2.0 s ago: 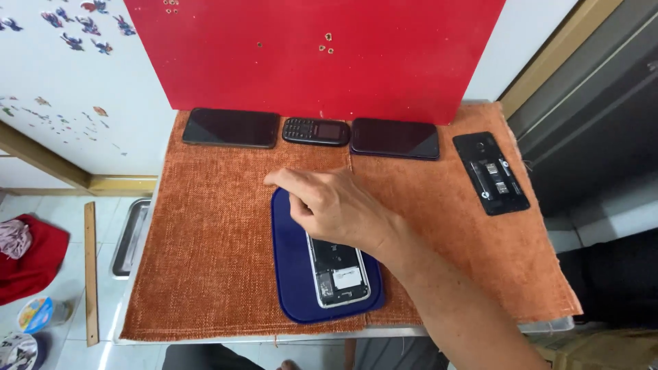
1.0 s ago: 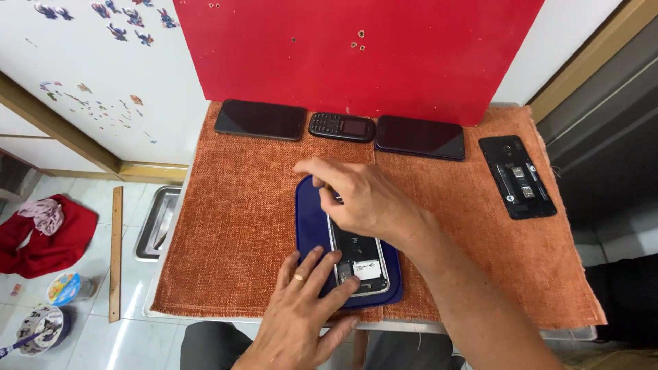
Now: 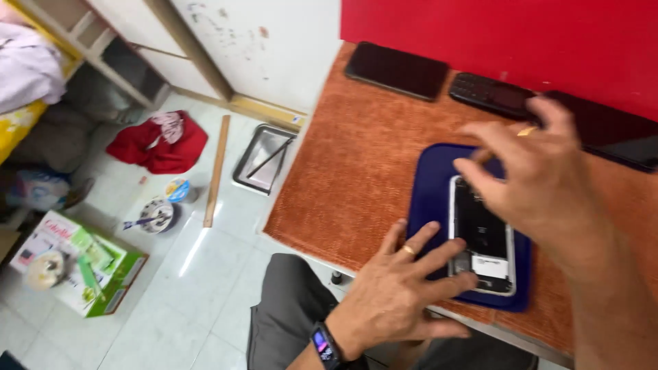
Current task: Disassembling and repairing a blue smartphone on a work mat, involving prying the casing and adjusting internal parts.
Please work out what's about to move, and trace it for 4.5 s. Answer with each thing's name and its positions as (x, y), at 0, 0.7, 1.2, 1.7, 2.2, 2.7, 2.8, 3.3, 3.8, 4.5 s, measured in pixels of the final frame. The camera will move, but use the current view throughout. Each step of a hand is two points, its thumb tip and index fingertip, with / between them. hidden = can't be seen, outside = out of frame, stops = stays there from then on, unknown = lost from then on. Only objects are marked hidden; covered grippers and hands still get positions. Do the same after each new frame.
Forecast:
small brass-colored screwdriver: (481, 155) (480, 161) (490, 161) (496, 175) (497, 172) (489, 166) (489, 162) (488, 178) (482, 178) (473, 183)
opened smartphone with silver frame: (482, 234) (482, 234) (482, 234) (482, 234) (482, 234) (466, 234) (466, 232) (471, 239) (468, 249) (501, 269)
left hand: (466, 337)/(470, 278) (475, 350)/(468, 287) (457, 305)/(460, 287) (451, 307)/(455, 292) (451, 291)/(440, 281) (503, 319)/(497, 283) (504, 317)/(497, 285) (498, 315)/(498, 294) (496, 329)/(493, 274) (466, 337)/(460, 295)
right hand: (470, 164)/(470, 129) (470, 161)/(474, 152) (478, 167)/(471, 144) (480, 166)/(475, 145) (481, 160)/(480, 132) (476, 166)/(475, 135) (473, 165)/(472, 136) (472, 172)/(467, 143) (473, 175)/(466, 142) (472, 164)/(459, 145)

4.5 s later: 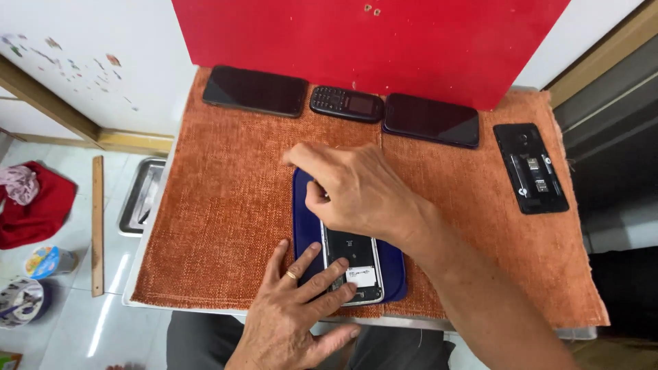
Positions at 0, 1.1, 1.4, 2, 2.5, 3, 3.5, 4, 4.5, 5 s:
small brass-colored screwdriver: (322, 191) (356, 177) (361, 179) (351, 185) (350, 182) (350, 179) (353, 186) (356, 176) (351, 183) (348, 182)
left hand: (361, 332)/(352, 292) (377, 320)/(378, 296) (377, 319)/(378, 295) (382, 324)/(379, 296) (380, 317)/(376, 291) (379, 315)/(374, 295) stops
right hand: (318, 173)/(297, 161) (350, 182)/(334, 161) (352, 180)/(336, 157) (345, 186)/(328, 167) (354, 187)/(329, 167) (350, 180)/(333, 165) (348, 184)/(330, 165) (349, 176)/(336, 164) (349, 183)/(332, 164) (351, 186)/(328, 165)

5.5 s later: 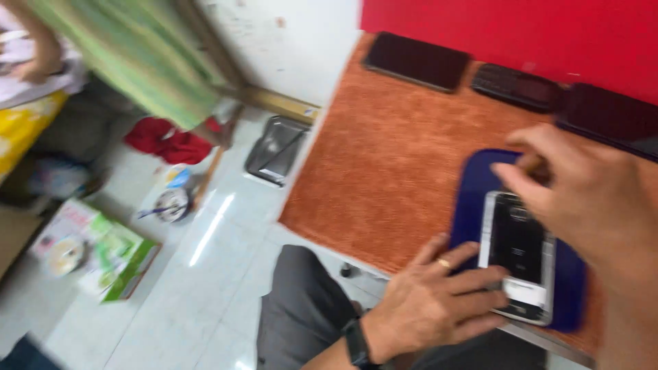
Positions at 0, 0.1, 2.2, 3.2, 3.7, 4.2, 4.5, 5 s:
small brass-colored screwdriver: (532, 164) (527, 169) (541, 174) (534, 175) (526, 170) (532, 179) (528, 179) (533, 169)
right hand: (508, 174)/(514, 143) (521, 170)/(516, 143) (531, 184)/(521, 145) (519, 178)/(515, 147) (505, 170)/(515, 150) (513, 168)/(523, 165) (517, 163)/(516, 158) (522, 178)/(511, 146)

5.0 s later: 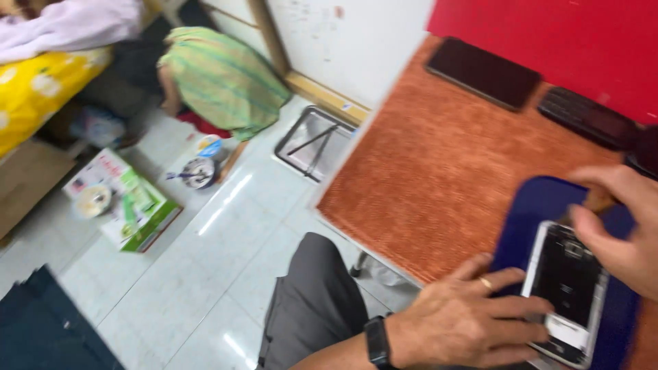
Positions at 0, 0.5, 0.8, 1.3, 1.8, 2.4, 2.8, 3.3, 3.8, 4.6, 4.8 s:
small brass-colored screwdriver: (594, 206) (593, 199) (593, 203) (590, 212) (595, 209) (601, 213) (606, 216) (603, 217) hidden hidden hidden
left hand: (526, 351)/(535, 329) (521, 344)/(534, 324) (520, 348)/(535, 331) (519, 358)/(532, 339) (519, 358)/(526, 337) (517, 359)/(523, 337) (517, 361)/(527, 338) (514, 355)/(523, 335) (514, 356)/(525, 335) (491, 277)/(503, 259) (538, 175)/(540, 163)
right hand: (579, 214)/(574, 178) (563, 200)/(572, 169) (565, 207)/(567, 167) (576, 225)/(567, 177) (572, 206)/(589, 172) (583, 202)/(579, 191) (570, 218)/(596, 172) (586, 201)/(594, 183) (583, 216)/(563, 182) (589, 208)/(608, 196) (599, 210)/(599, 188)

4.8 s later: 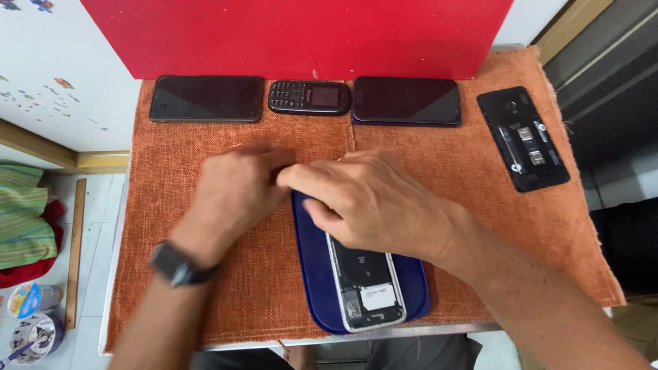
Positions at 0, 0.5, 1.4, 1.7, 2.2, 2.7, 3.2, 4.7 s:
left hand: (293, 168)/(291, 157) (295, 184)/(293, 176) (301, 200)/(301, 171) (300, 201)/(301, 173) (301, 199)/(299, 177) (300, 198)/(300, 172) (300, 198)/(300, 172) (348, 263)/(311, 203)
right hand: (317, 191)/(291, 182) (325, 201)/(280, 175) (328, 205)/(289, 183) (325, 207)/(281, 186) (306, 194)/(289, 191) (313, 194)/(282, 172) (314, 206)/(273, 179) (317, 191)/(292, 172)

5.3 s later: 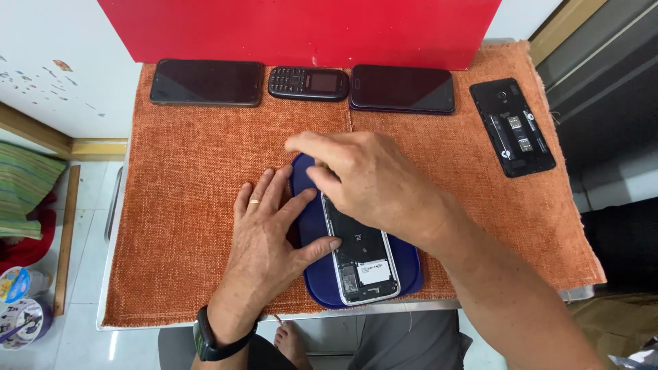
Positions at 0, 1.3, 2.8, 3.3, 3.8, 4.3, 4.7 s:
small brass-colored screwdriver: (320, 164) (326, 174) (333, 147) (335, 139) (362, 154) (363, 160) (360, 162)
left hand: (343, 250)/(314, 197) (342, 250)/(312, 195) (321, 201)/(304, 174) (326, 180)/(320, 163) (307, 180)/(304, 155) (334, 221)/(303, 143) (333, 221)/(303, 145)
right hand: (315, 170)/(293, 148) (324, 177)/(290, 157) (326, 148)/(301, 127) (322, 144)/(300, 121) (344, 153)/(331, 123) (347, 160)/(331, 143) (344, 161)/(329, 144)

